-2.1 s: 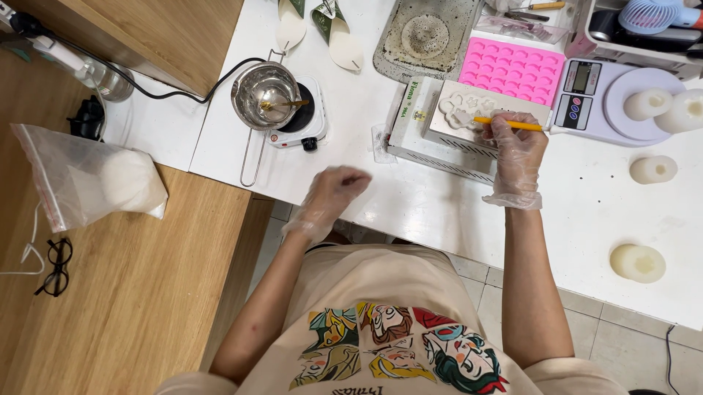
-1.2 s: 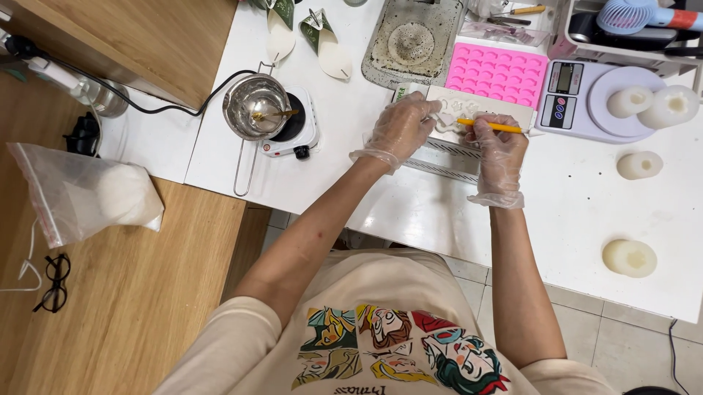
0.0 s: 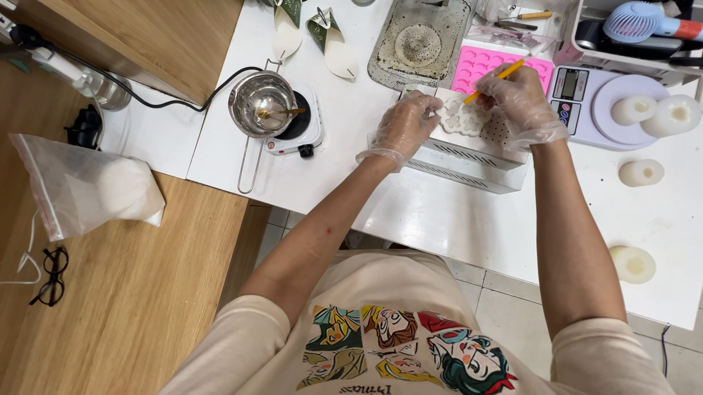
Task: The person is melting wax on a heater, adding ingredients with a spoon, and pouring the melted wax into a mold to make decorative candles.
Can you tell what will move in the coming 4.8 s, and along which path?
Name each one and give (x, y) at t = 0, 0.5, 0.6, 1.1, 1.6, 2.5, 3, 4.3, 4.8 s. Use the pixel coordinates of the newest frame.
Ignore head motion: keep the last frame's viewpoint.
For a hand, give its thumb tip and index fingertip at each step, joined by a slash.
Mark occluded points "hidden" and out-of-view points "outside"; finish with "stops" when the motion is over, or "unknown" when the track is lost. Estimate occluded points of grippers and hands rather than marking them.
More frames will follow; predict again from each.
yellow craft knife: (493, 81) (505, 91) (508, 89) (501, 95) (509, 94) (521, 92) (407, 52) (582, 194) (620, 222)
left hand: (438, 119)/(438, 109) (437, 119)/(437, 109) (437, 119)/(438, 108) (438, 116)/(438, 107) (438, 119)/(441, 103) (440, 119)/(448, 96) (355, 71)/(352, 63) (234, 179)/(235, 177) (243, 181)/(246, 180)
right hand: (480, 83)/(478, 88) (492, 90)/(489, 92) (496, 90)/(493, 91) (485, 93)/(484, 93) (494, 92)/(491, 92) (502, 89)/(498, 88) (410, 43)/(407, 44) (601, 175)/(600, 168) (614, 194)/(609, 187)

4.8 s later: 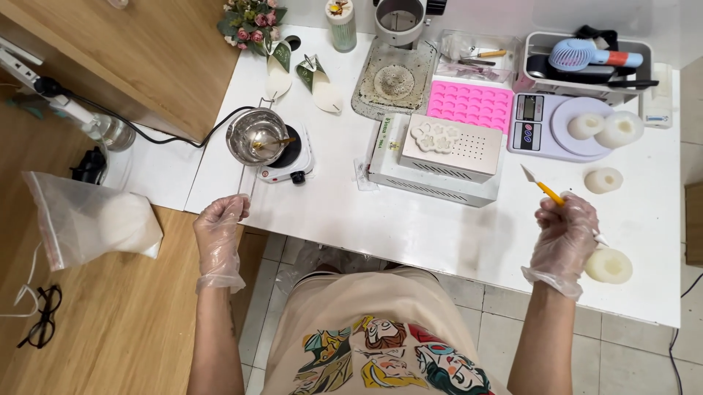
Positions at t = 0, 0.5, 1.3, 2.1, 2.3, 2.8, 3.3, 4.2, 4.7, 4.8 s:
yellow craft knife: (561, 203) (557, 204) (540, 202) (495, 219) (489, 213) (497, 215) stops
steel melting pot with wire handle: (257, 136) (257, 136) (257, 136) (257, 136) (257, 136) (257, 136) (265, 129) (372, 105) (406, 101) (410, 100)
long gold spoon: (271, 144) (271, 144) (271, 144) (271, 144) (271, 144) (271, 144) (271, 144) (390, 108) (445, 121) (446, 123)
left hand: (240, 200)/(242, 200) (251, 206)/(247, 199) (243, 202)/(247, 198) (239, 208)/(242, 202) (239, 208)/(237, 200) (238, 176)/(258, 193) (244, 165)/(264, 187) (327, 152)/(333, 186) (362, 140)/(354, 179) (366, 140)/(358, 176)
right hand: (575, 202)/(571, 196) (561, 204)/(558, 201) (553, 197)/(551, 195) (474, 225)/(515, 204) (473, 230)/(515, 204) (484, 232)/(516, 213) (488, 188)/(499, 176) (420, 120)/(418, 133) (481, 124)/(472, 137) (482, 128)/(472, 140)

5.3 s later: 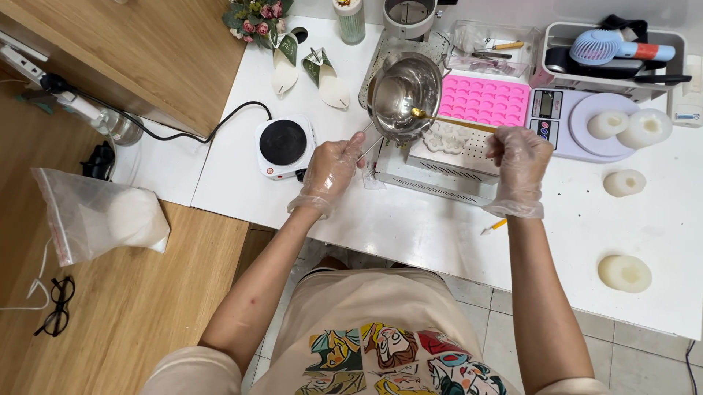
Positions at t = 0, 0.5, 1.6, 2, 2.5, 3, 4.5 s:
steel melting pot with wire handle: (404, 97) (390, 100) (390, 100) (406, 99) (411, 101) (398, 102) (408, 101)
long gold spoon: (458, 122) (479, 130) (473, 131) (460, 116) (456, 123) (478, 131) (448, 127)
right hand: (505, 134)/(494, 139) (523, 142)/(510, 149) (502, 140)/(504, 149) (493, 126)/(486, 143) (498, 131)/(488, 138) (516, 141)/(505, 152) (485, 134)/(473, 142)

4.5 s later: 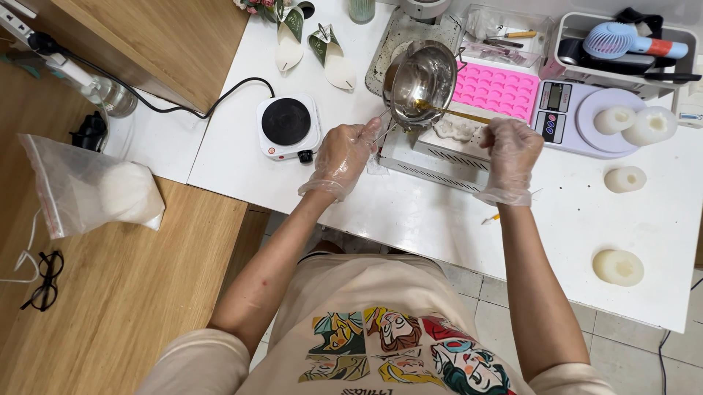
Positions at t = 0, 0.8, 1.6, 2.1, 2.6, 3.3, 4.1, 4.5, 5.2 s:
steel melting pot with wire handle: (422, 83) (406, 85) (413, 85) (416, 88) (400, 94) (405, 89) (398, 89) (391, 86) (407, 85)
long gold spoon: (459, 114) (488, 118) (466, 107) (455, 116) (478, 121) (473, 112) (480, 112) (478, 120) (461, 108)
left hand: (382, 120)/(372, 151) (371, 119)/(364, 153) (376, 122)/(369, 151) (378, 124)/(369, 153) (365, 125)/(358, 161) (369, 124)/(363, 160) (365, 122)/(359, 147) (359, 119)/(352, 154) (371, 121)/(363, 149)
right hand: (497, 124)/(484, 131) (527, 133)/(515, 143) (507, 117)/(495, 131) (496, 125)/(487, 133) (518, 133)/(507, 144) (514, 124)/(502, 135) (524, 126)/(514, 135) (516, 132)/(507, 142) (494, 117)/(484, 127)

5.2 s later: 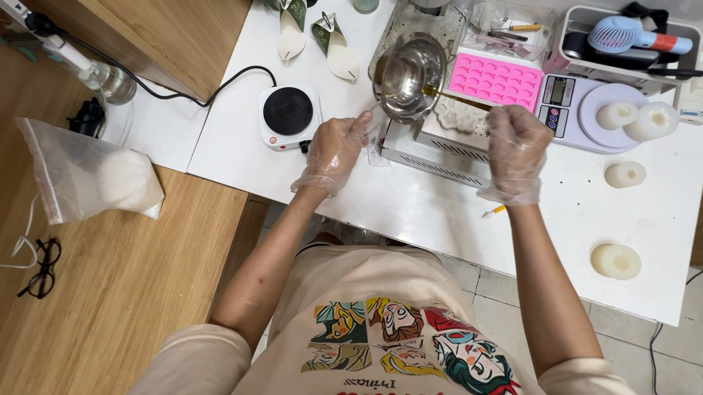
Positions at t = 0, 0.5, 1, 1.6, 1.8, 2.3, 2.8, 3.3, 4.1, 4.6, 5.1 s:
steel melting pot with wire handle: (411, 77) (417, 81) (395, 78) (398, 78) (399, 78) (407, 76) (419, 82) (391, 77) (419, 81) (409, 83) (401, 80)
long gold spoon: (466, 101) (467, 109) (481, 113) (477, 110) (477, 111) (474, 96) (458, 112) (483, 114) (450, 108) (490, 102) (496, 108)
right hand: (498, 111)/(488, 121) (511, 119)/(501, 127) (519, 125)/(508, 134) (505, 123)/(510, 140) (505, 123)/(508, 140) (514, 107)/(503, 120) (501, 122)/(493, 130) (518, 128)/(509, 139) (481, 117)/(474, 128) (531, 116)/(521, 125) (532, 129)/(522, 139)

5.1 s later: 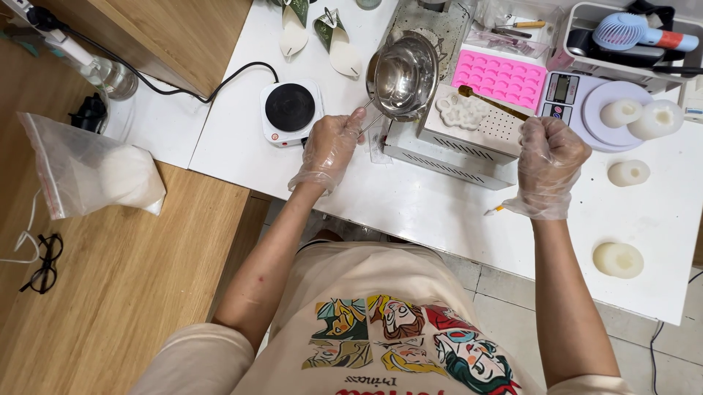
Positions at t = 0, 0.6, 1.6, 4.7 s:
steel melting pot with wire handle: (403, 77) (405, 80) (270, 87) hidden
long gold spoon: (499, 105) (502, 99) (288, 97) hidden
left hand: (366, 109)/(359, 145) (367, 112)/(361, 148) (243, 128)/(262, 153) unknown
right hand: (535, 126)/(524, 137) (543, 121)/(530, 128) (420, 170)/(423, 189) unknown

